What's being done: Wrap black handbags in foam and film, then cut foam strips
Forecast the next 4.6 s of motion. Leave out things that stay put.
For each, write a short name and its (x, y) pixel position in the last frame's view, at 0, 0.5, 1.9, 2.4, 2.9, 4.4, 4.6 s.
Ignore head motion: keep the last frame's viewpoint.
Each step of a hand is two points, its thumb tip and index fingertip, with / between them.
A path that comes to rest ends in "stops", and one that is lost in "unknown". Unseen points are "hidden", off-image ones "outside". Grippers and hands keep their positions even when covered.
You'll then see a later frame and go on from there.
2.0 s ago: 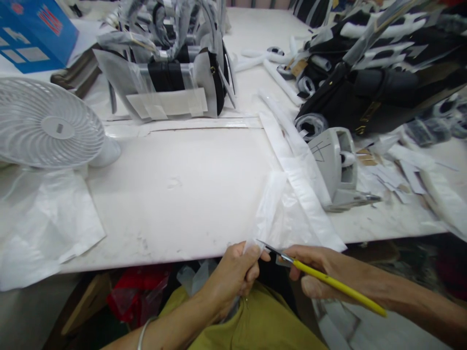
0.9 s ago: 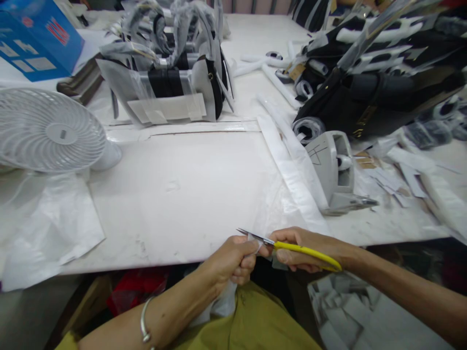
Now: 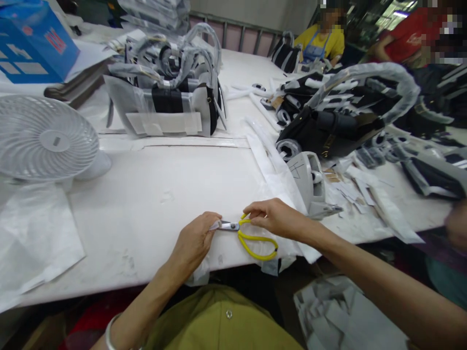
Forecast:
yellow-handled scissors: (247, 232) (232, 229) stops
thin white foam strip: (203, 267) (209, 264) (204, 267) (206, 264) (211, 259) (194, 289) (196, 290)
short white foam piece: (269, 233) (269, 233) (391, 144) (340, 164) hidden hidden hidden
left hand: (214, 222)/(222, 224) (209, 227)/(220, 223) (203, 229)/(215, 222) (205, 228)/(215, 221) (220, 217)/(228, 219) (204, 266)/(208, 282) (212, 271)/(216, 277)
right hand: (248, 220)/(240, 216) (282, 237)/(253, 209) (348, 170)/(328, 188) (318, 175)/(323, 168) unknown

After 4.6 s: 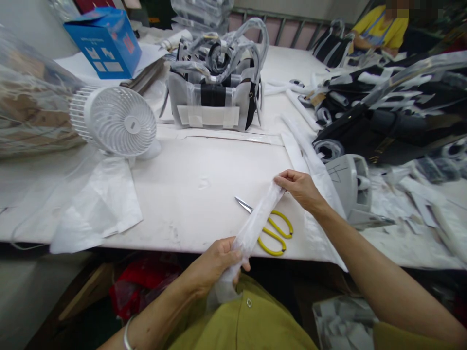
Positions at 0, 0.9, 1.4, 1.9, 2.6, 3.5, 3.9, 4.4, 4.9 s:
yellow-handled scissors: (266, 224) (265, 223) (306, 258) (299, 262) (288, 269) (286, 257) (283, 241) (261, 168) (259, 168)
thin white foam strip: (232, 264) (231, 275) (229, 285) (225, 301) (223, 294) (224, 279) (222, 277) (223, 240) (220, 245)
short white foam piece: (264, 207) (242, 193) (244, 202) (258, 211) (267, 215) (276, 211) (280, 212) (280, 212) (268, 209)
left hand: (250, 250)/(249, 258) (238, 230)/(245, 240) (241, 233)/(242, 246) (250, 242)/(254, 254) (253, 243)/(256, 257) (252, 231)/(253, 245) (244, 225)/(246, 236) (216, 210)/(218, 207) (227, 199)/(232, 200)
right hand: (273, 179)/(276, 183) (272, 231)/(261, 218) (308, 267)/(289, 242) unknown

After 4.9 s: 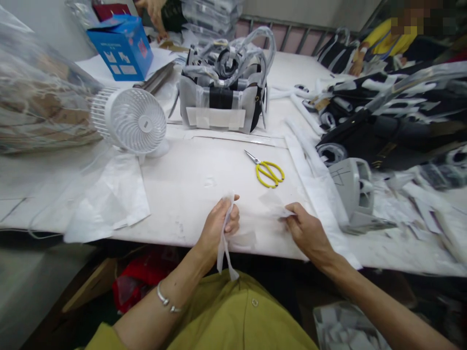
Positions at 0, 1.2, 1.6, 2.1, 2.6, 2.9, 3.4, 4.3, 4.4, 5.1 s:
left hand: (233, 196)/(237, 198) (302, 247)/(313, 236) (259, 223)/(262, 209) (99, 189)/(100, 182) (128, 169)/(120, 163) (78, 168)/(94, 168) (106, 147)/(102, 146) (26, 161)/(38, 165) (30, 168)/(35, 164) (114, 165)/(116, 162)
right hand: (283, 214)/(281, 216) (361, 182)/(360, 176) unknown

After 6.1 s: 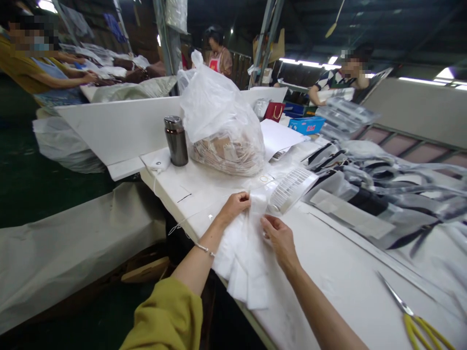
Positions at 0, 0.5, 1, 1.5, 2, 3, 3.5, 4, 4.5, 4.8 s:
long white foam strip: (256, 243) (258, 233) (266, 232) (260, 222) (256, 221) (261, 221) (397, 295) (409, 318) (418, 335) outside
left hand: (253, 202)/(250, 205) (254, 203)/(253, 203) (252, 196)/(244, 198) (254, 198)/(249, 201) (253, 195)/(247, 199) (250, 190)/(259, 208) (261, 224)/(264, 218) (255, 194)/(254, 198) (288, 179)/(295, 189) outside
right hand: (262, 218)/(262, 217) (255, 221)/(258, 219) (272, 216)/(271, 220) (260, 218)/(263, 210) (260, 215)/(267, 213) (270, 223)/(269, 227) (414, 252)/(403, 264) (440, 337)/(429, 338) outside outside

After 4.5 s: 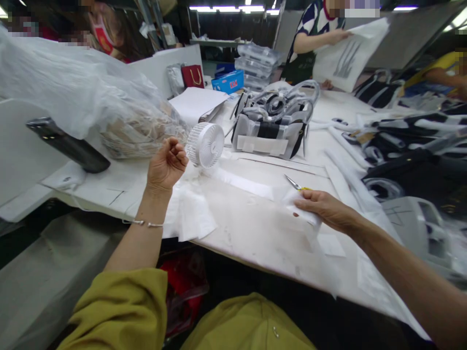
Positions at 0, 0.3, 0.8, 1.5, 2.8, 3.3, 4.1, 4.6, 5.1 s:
long white foam strip: (281, 197) (287, 223) (283, 234) (283, 233) (244, 243) (220, 250) (241, 229) (262, 217) (269, 212)
left hand: (173, 137)/(184, 143) (299, 233)/(305, 206) (268, 216)/(256, 217) (263, 216)/(253, 216) unknown
right hand: (294, 203)/(293, 206) (284, 225)/(286, 228) (319, 251)/(316, 253) (321, 258)/(314, 250) (342, 211)/(335, 209) (302, 197)/(295, 193) (283, 200)/(276, 197) (287, 202)/(280, 202) (298, 204)/(292, 203)

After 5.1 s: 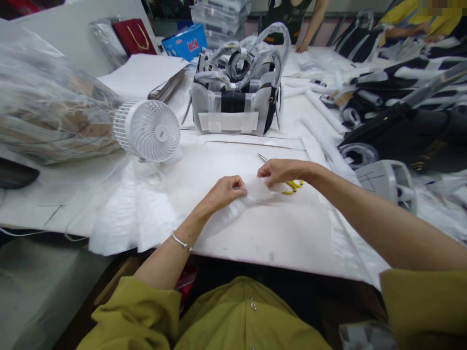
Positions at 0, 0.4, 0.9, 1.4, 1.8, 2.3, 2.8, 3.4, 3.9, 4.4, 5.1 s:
yellow-handled scissors: (285, 179) (285, 179) (285, 179) (285, 179) (285, 179) (285, 179) (281, 172) (316, 169) (280, 251) (278, 249) (274, 247)
long white foam strip: (237, 202) (245, 208) (246, 208) (246, 209) (246, 208) (248, 206) (244, 206) (236, 208) (232, 222) (233, 227) (235, 230)
left hand: (245, 193)/(242, 194) (253, 197)/(254, 195) (255, 194)/(253, 194) (258, 194)/(255, 194) (264, 201)/(259, 192) (245, 210)/(245, 212) (238, 211)/(240, 213) (232, 212)/(234, 215) (235, 219)/(236, 221) (238, 227)/(240, 231) (241, 228)/(243, 231)
right hand: (268, 189)/(263, 188) (278, 193)/(279, 190) (275, 184)/(274, 194) (272, 177)/(270, 196) (269, 179)/(269, 187) (280, 170)/(280, 178) (288, 181)/(286, 173) (305, 181)/(305, 165) (262, 253)/(259, 256) (258, 249)/(257, 250) (254, 249)/(260, 255)

